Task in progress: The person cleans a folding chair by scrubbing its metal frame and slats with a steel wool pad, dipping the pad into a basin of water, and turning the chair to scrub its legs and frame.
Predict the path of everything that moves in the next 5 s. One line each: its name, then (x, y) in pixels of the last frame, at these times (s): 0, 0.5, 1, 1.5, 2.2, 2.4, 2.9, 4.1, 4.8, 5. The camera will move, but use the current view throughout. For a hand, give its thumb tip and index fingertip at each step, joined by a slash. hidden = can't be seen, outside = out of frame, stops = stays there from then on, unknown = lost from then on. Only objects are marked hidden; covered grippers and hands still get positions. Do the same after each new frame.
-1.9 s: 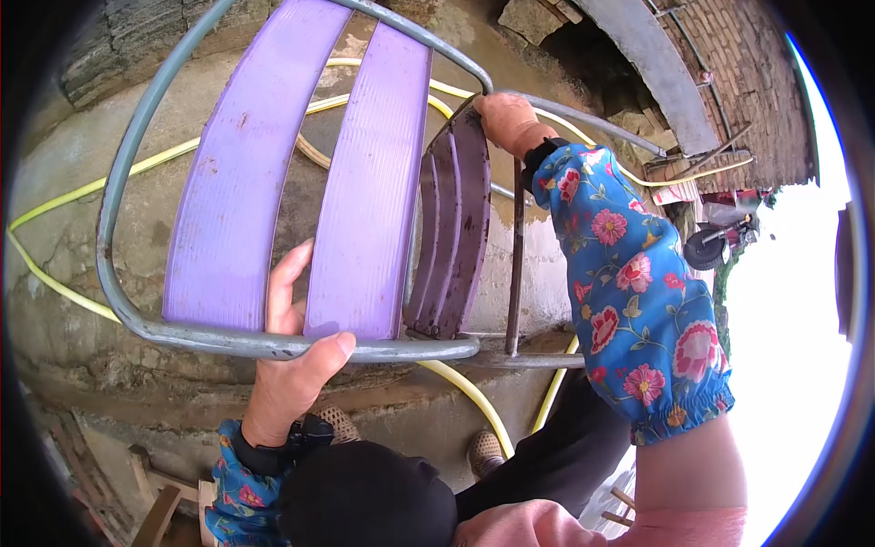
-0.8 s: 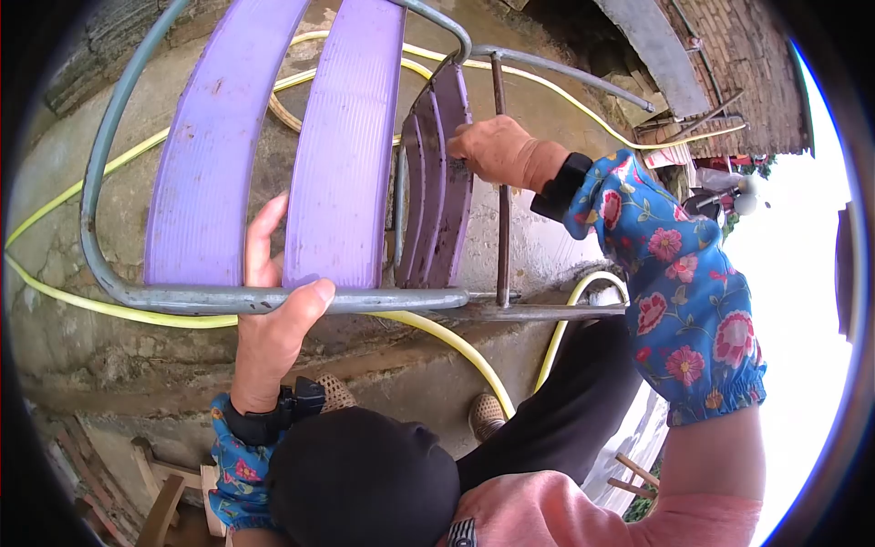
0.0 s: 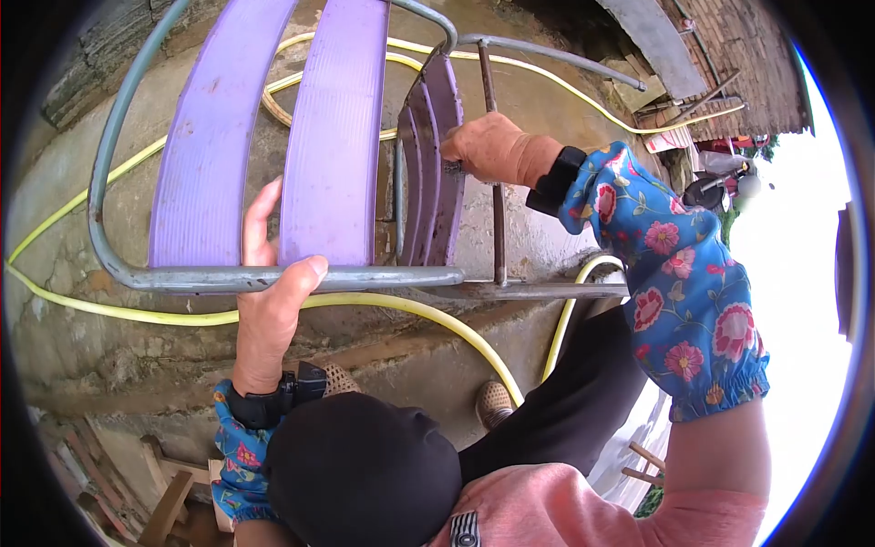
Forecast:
metal chair with purple slats: (427, 161) (405, 172) (363, 193) (376, 172) (378, 171) (385, 148) (444, 118) (427, 146) hidden hidden
steel wool pad: (454, 164) (472, 211) (489, 239) (514, 355) (494, 298) (486, 278) (471, 239) (456, 205) (500, 101) (499, 100)
left hand: (314, 263)/(283, 179) (315, 255)/(276, 175) (315, 268)/(278, 189) (320, 167)/(311, 120) (317, 192)/(305, 128) (306, 195)/(300, 126) (291, 151)/(288, 97) (282, 265)/(271, 191) unknown
right hand: (473, 166)/(462, 162) (489, 208)/(478, 196) (507, 238)/(499, 229) (532, 351)/(523, 345) (462, 200)/(457, 190) (458, 175)/(456, 168) (452, 223)/(448, 220) (480, 210)/(474, 191) (503, 80)/(500, 84) (493, 77)/(497, 78)

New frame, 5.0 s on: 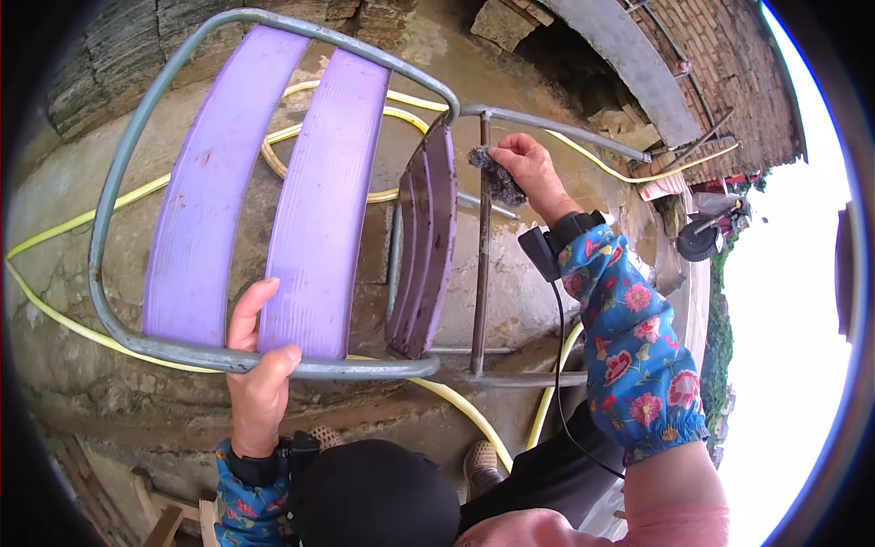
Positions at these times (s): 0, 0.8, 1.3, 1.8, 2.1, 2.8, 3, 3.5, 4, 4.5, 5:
metal chair with purple slats: hidden (421, 228) (432, 238) (456, 248) (465, 266) (490, 252) (487, 248) (544, 288) (529, 222) (531, 213) (515, 230)
steel wool pad: (498, 175) (475, 113) (476, 137) (495, 343) (492, 362) (573, 366) (639, 353) (647, 341) (629, 332) (636, 278) (638, 292)
right hand: (492, 151)/(496, 150) (488, 113)/(492, 144) (488, 131)/(491, 149) (513, 347)/(529, 326) (506, 369)/(517, 345) (586, 373)/(589, 357) (650, 359)/(648, 340) (653, 349)/(655, 329) (636, 342)/(636, 323) (640, 283)/(642, 270) (642, 293)/(645, 282)

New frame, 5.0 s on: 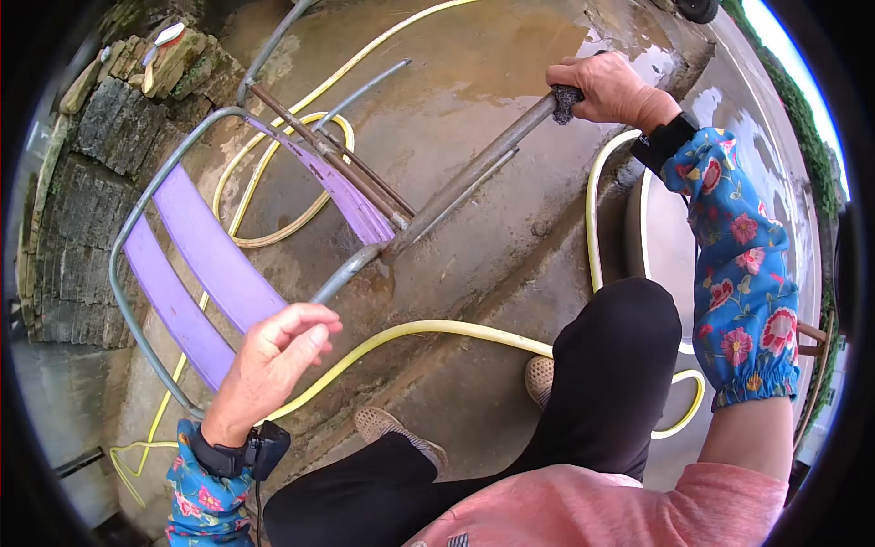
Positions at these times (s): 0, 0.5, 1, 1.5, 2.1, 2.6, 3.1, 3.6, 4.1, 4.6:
metal chair with purple slats: (328, 185) (342, 150) (331, 164) (324, 157) (325, 143) (321, 140) (325, 141) (322, 143) (317, 151) (312, 149)
steel wool pad: (565, 103) (704, 206) (671, 147) (508, 85) (558, 11) outside (532, 40) (502, 90) (552, 20) (515, 51)
left hand: (323, 331)/(334, 322) (433, 180)/(438, 164) (472, 139)/(469, 136) (483, 123)/(478, 108) (487, 123)/(482, 112) (486, 123)/(483, 115) (490, 119)/(482, 111) (484, 134)/(483, 116) (384, 142)/(330, 159) (396, 143)/(337, 135)
right hand: (573, 99)/(561, 84) (699, 193)/(705, 198) (680, 132)/(661, 119) (509, 90)/(511, 71) (558, 14)/(559, 5) (563, 7)/outside (534, 46)/(535, 36) (514, 98)/(512, 82) (554, 26)/(558, 15) (519, 56)/(521, 46)

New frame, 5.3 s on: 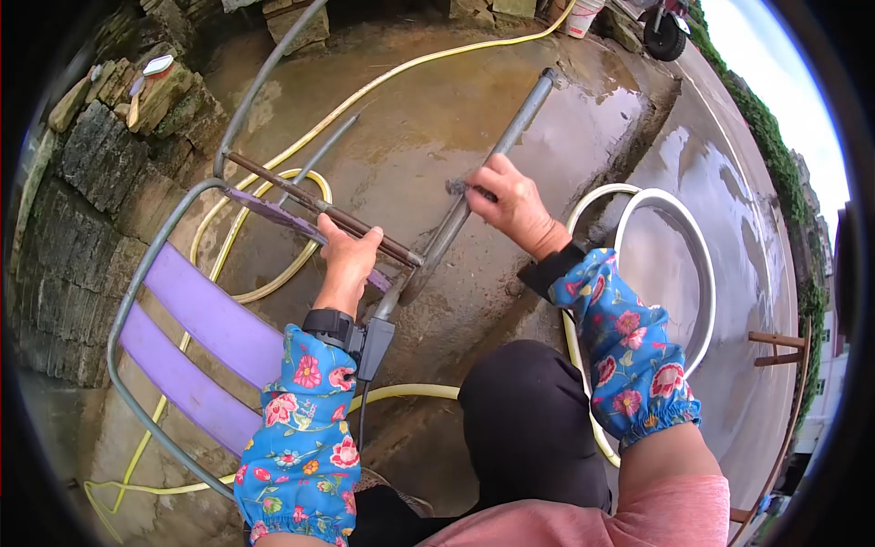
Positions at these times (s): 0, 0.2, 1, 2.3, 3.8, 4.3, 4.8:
metal chair with purple slats: (301, 228) (304, 228) (310, 221) (329, 221) (361, 229) (366, 233) (349, 239)
steel wool pad: (465, 189) (530, 105) (495, 174) (439, 268) (410, 294) (413, 303) (399, 302)
left hand: (373, 233)/(316, 217) (370, 231)/(314, 218) (366, 235)/(314, 228) (382, 212)/(325, 213) (381, 240)/(357, 234) (374, 242)/(358, 241) (368, 249)/(347, 243)
right hand: (473, 196)/(472, 183) (534, 102)/(542, 99) (510, 143)/(497, 148) (430, 255)/(433, 240) (403, 267)/(398, 256) (397, 287)/(395, 278) (391, 293)/(393, 284)

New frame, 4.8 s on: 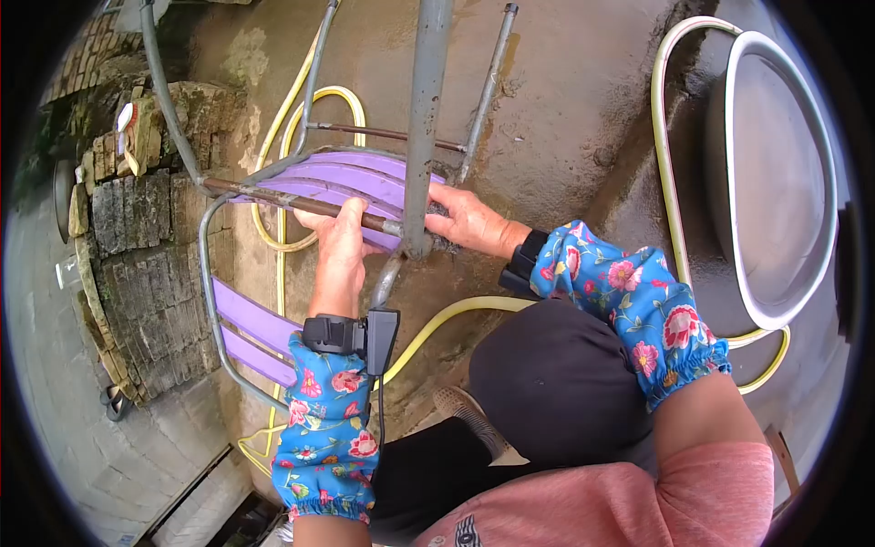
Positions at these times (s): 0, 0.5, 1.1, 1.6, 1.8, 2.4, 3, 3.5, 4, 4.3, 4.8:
metal chair with purple slats: (339, 189) (337, 205) (336, 208) (342, 200) (337, 197) (334, 217) (341, 221) (365, 218) (357, 221) (319, 333) (333, 342)
steel wool pad: (437, 230) (396, 242) (398, 236) (421, 245) (438, 192) (421, 247) (421, 250) (439, 225) (420, 305) (326, 320) (391, 311)
left hand: (360, 196)/(346, 188) (357, 229)/(322, 207) (359, 231)/(316, 211) (354, 242)/(321, 219) (351, 243)/(320, 217) (352, 262)/(317, 237) (362, 271)/(329, 250) (371, 269)/(371, 261) (357, 269)/(362, 267) (164, 396)/(184, 248) (201, 301)/(151, 233)
right hand: (424, 223)/(425, 208) (409, 244)/(395, 227) (394, 242)/(393, 227) (417, 243)/(417, 225) (438, 200)/(440, 188) (411, 242)/(406, 232) (424, 255)/(420, 244) (441, 231)/(437, 217) (404, 287)/(403, 284) (263, 279)/(240, 260) (380, 290)/(368, 282)

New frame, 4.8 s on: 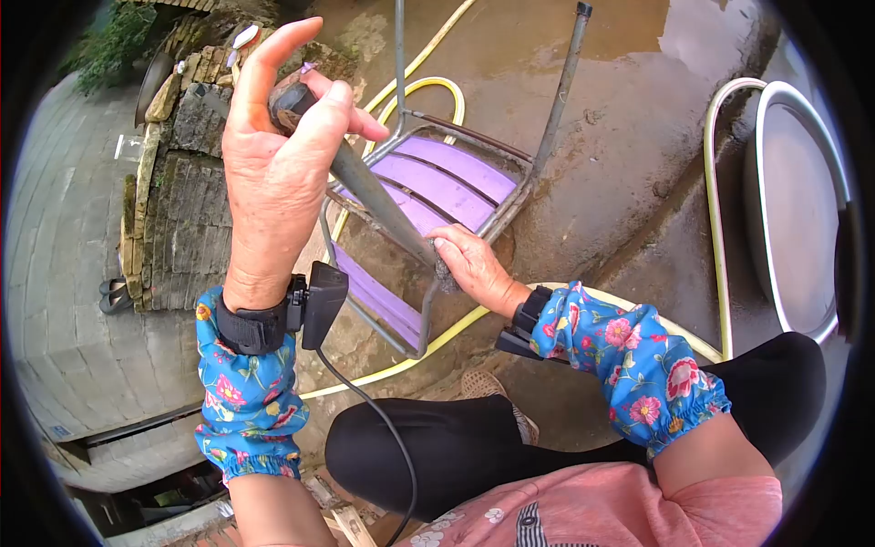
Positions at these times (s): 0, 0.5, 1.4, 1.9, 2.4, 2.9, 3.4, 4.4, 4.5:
metal chair with purple slats: (424, 191) (418, 202) (387, 173) (416, 183) (400, 170) (387, 204) (344, 218) (374, 185) (388, 189)
steel wool pad: (443, 267) (401, 248) (428, 245) (460, 242) (520, 189) (531, 164) (543, 138) (551, 135) (554, 138)
left hand: (337, 92)/(330, 30) (274, 53)/(284, 22) (202, 73)/(229, 53) (178, 90)/(212, 84) (279, 125)/(284, 110) (324, 183)/(327, 211) (309, 178)/(318, 195) (365, 186)/(363, 218) (364, 177)/(357, 211)
right hand: (441, 241)/(431, 234) (400, 220)/(396, 214) (431, 249)/(429, 238) (463, 252)/(461, 237) (518, 195)/(521, 179) (519, 202)/(515, 196) (536, 129)/(566, 121) (532, 131)/(559, 109) (539, 126)/(560, 111)

